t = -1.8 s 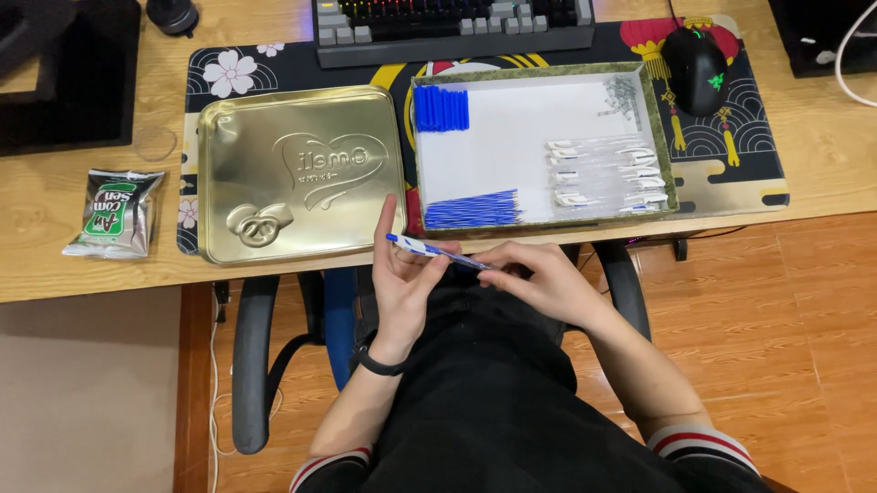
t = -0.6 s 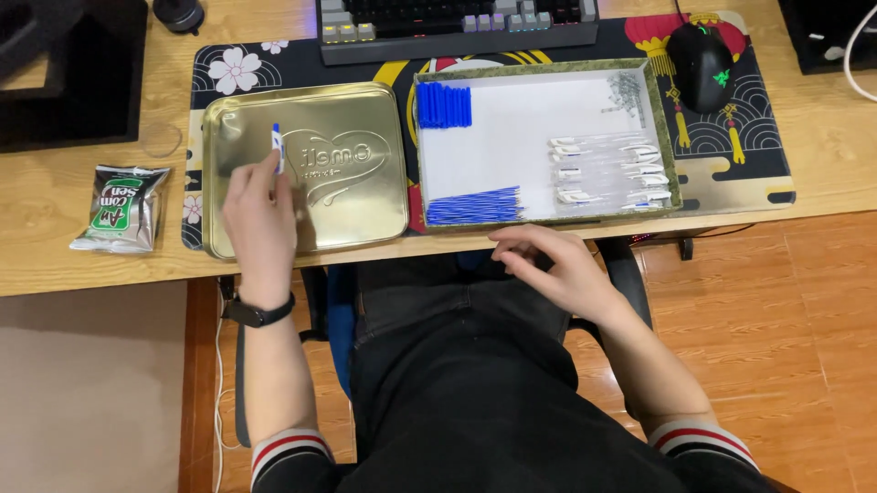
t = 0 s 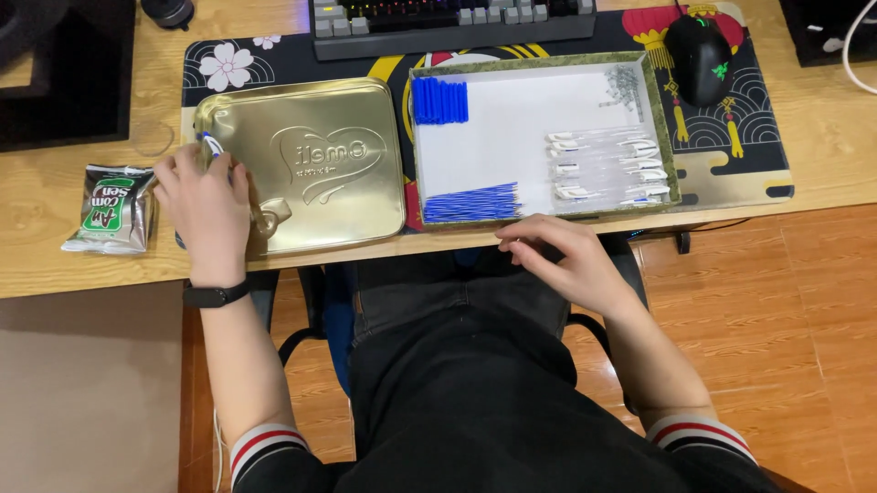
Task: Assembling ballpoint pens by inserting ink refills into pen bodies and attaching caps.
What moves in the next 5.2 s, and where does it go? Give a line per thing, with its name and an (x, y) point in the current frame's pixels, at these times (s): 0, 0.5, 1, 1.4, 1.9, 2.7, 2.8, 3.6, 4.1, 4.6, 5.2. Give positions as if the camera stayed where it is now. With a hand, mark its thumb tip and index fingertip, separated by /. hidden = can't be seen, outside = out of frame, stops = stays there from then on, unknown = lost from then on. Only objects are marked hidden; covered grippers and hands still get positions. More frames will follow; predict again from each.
assembled blue and white pen: (215, 147) (203, 141) (206, 136) (209, 171) stops
clear pen barrel with white clip: hidden hidden hidden hidden (571, 136) (568, 145) (569, 144) (535, 136) (475, 231) (481, 246) (477, 238)
left hand: (237, 167)/(229, 162) (226, 162)/(215, 157) (226, 156)/(215, 151) (227, 157)/(216, 147) (240, 158)/(231, 142) (246, 169)/(244, 153) (246, 170)/(244, 154) (381, 185)/(377, 157) (462, 248)/(468, 227) (470, 260)/(475, 242) (464, 259)/(476, 230)
right hand: (514, 247)/(498, 237) (551, 181)/(538, 179) (563, 143)/(562, 135) (567, 139)/(561, 135) (568, 141)/(564, 137) (569, 161)/(571, 141) (566, 152)/(569, 140) (526, 156)/(529, 136) (581, 111)/(585, 96) (619, 99)/(626, 106) (629, 82)/(634, 78)

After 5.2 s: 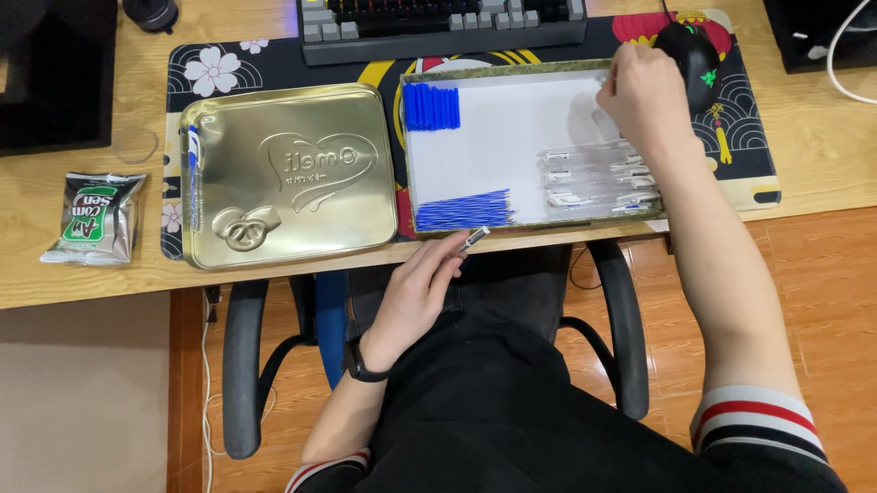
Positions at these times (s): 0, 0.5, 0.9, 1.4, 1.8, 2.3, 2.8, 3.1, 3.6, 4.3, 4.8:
clear pen barrel with white clip: (469, 241) (465, 254) (463, 258) (463, 256) (463, 251) (462, 251) (464, 252) (462, 256) (449, 259) (410, 264) (419, 263)
small metal spring: hidden (507, 220) (483, 248) hidden hidden hidden hidden hidden hidden hidden hidden
thin blue ink refill: hidden hidden hidden hidden hidden hidden hidden (462, 198) (458, 182) (458, 252) (464, 255)
left hand: (456, 262)/(467, 233) (465, 265)/(475, 237) (466, 267)/(477, 241) (463, 265)/(473, 240) (462, 264)/(472, 240) (462, 263)/(472, 239) (463, 265)/(476, 241) (462, 265)/(477, 241) (462, 264)/(464, 245) (422, 246)/(435, 242) (414, 249)/(429, 247)
right hand: (620, 84)/(624, 80) (522, 219)/(509, 216) (491, 254)/(480, 249) (513, 164)/(512, 152) (581, 102)/(569, 109) (586, 98)/(598, 116) (548, 127)/(555, 134) (495, 206)/(500, 197) (497, 191)/(494, 188) (501, 239)/(482, 241) (501, 242)/(492, 242)

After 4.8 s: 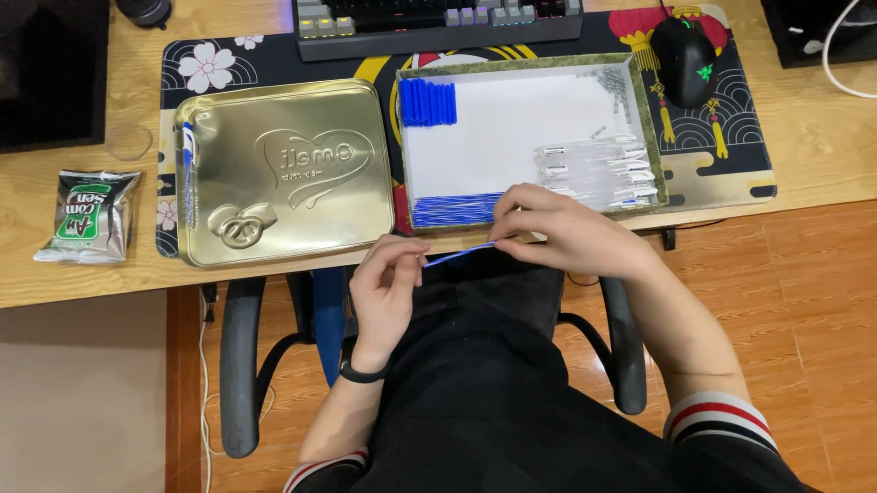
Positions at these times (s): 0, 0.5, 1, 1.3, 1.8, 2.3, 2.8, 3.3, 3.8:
clear pen barrel with white clip: (416, 262) (425, 262) (422, 258) (420, 256) (420, 255) (420, 257) (434, 263) (431, 264) (446, 265)
thin blue ink refill: (462, 253) (499, 220) (470, 229) hidden hidden hidden hidden hidden hidden
blue pen cap: hidden hidden (451, 105) (451, 105) (452, 104) (474, 127) (480, 141) (488, 161) (500, 188)
left hand: (411, 248)/(427, 245) (448, 255)/(451, 245) (442, 252)/(431, 230) (439, 253)/(426, 228) (440, 252)/(427, 228) (440, 254)/(428, 230) (459, 259)/(456, 238) (459, 256)/(464, 242) (470, 259)/(480, 253)
right hand: (498, 240)/(489, 241) (472, 244)/(463, 231) (455, 243)/(443, 227) (487, 128)/(459, 99) (483, 134)/(456, 103) (499, 122)/(494, 126) (508, 111)/(504, 105) (512, 115)/(503, 106) (503, 203)/(486, 188)

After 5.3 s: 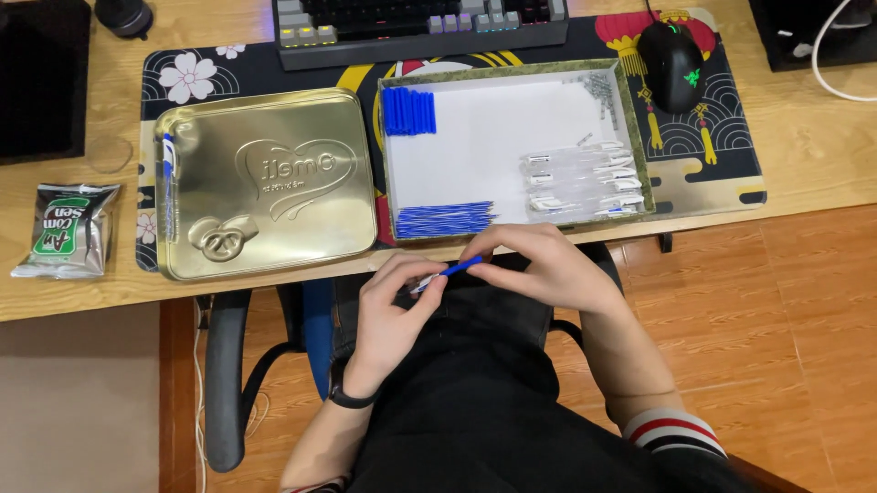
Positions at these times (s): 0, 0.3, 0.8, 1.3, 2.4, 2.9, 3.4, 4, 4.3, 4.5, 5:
clear pen barrel with white clip: (422, 283) (433, 283) (415, 283) (407, 279) (214, 269) (225, 208) (192, 197) (169, 184) (167, 180) (164, 187) (164, 187)
blue pen cap: (462, 266) (463, 270) (442, 265) hidden (211, 264) hidden hidden hidden hidden hidden hidden
left hand: (443, 276)/(447, 263) (448, 278)/(451, 266) (438, 272)/(437, 259) (429, 270)/(427, 258) (236, 247)/(223, 242) (218, 239)/(216, 225) (199, 239)/(196, 226) (185, 221)/(182, 219) (191, 208)/(181, 214) (192, 204)/(180, 211) (200, 209)/(183, 201)
right hand: (472, 272)/(454, 255) (471, 272)/(458, 266) (464, 276)/(433, 248) (448, 291)/(413, 256) (477, 279)/(445, 233) (473, 283)/(440, 235) (471, 284)/(439, 238) (468, 295)/(435, 255) (499, 257)/(475, 219) (536, 205)/(521, 174) (577, 161)/(567, 148)

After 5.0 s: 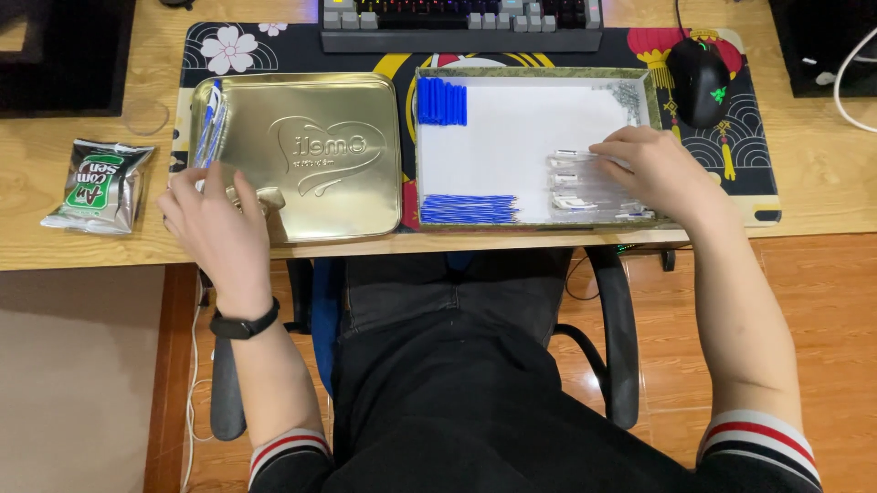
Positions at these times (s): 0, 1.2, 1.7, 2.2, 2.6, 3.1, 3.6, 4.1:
clear pen barrel with white clip: (592, 153) (431, 258) (439, 254) (433, 266) (425, 273) (430, 265) (431, 263) (415, 257)
small metal spring: hidden hidden (607, 145) (485, 240) hidden hidden hidden hidden
left hand: (235, 176)/(220, 167) (443, 266)/(449, 256) (450, 263)/(454, 238) (456, 265)/(463, 247) (451, 267)/(457, 255) (448, 262)/(453, 244) (450, 262)/(457, 242) (436, 250)/(442, 236)
right hand: (602, 164)/(593, 151) (635, 94)/(642, 103) (615, 142)/(617, 143) (501, 233)/(492, 231) (462, 252)/(465, 259) (458, 237)/(452, 226) (469, 211)/(474, 208) (473, 206)/(462, 144)

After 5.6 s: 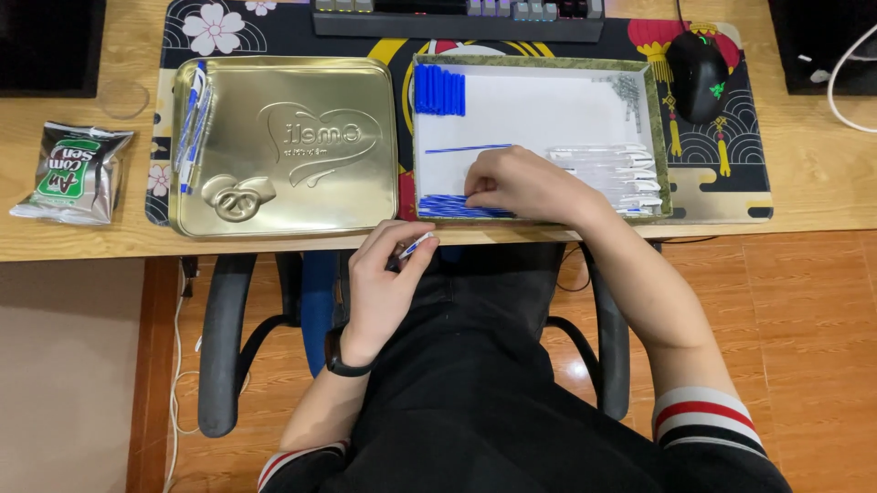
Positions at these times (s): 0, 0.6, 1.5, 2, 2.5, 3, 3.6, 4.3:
clear pen barrel with white clip: (414, 246) (414, 246) (417, 247) (417, 247) (415, 249) (415, 248) (423, 247) (348, 212)
blue pen cap: (462, 95) (462, 95) (488, 126) (439, 220) (445, 232) (447, 228) (403, 217) (353, 206)
left hand: (435, 237)/(433, 224) (435, 238)/(433, 227) (436, 242)/(438, 234) (437, 240)/(436, 230) (436, 240)/(437, 229) (436, 241)/(436, 229) (439, 245)/(436, 233) (350, 217)/(358, 206)
right hand: (466, 206)/(468, 196) (457, 163)/(455, 157) (501, 124)/(508, 123) (457, 213)/(443, 207) (459, 227)/(442, 224) (450, 234)/(451, 222) (447, 254)/(427, 240) (515, 221)/(499, 197)

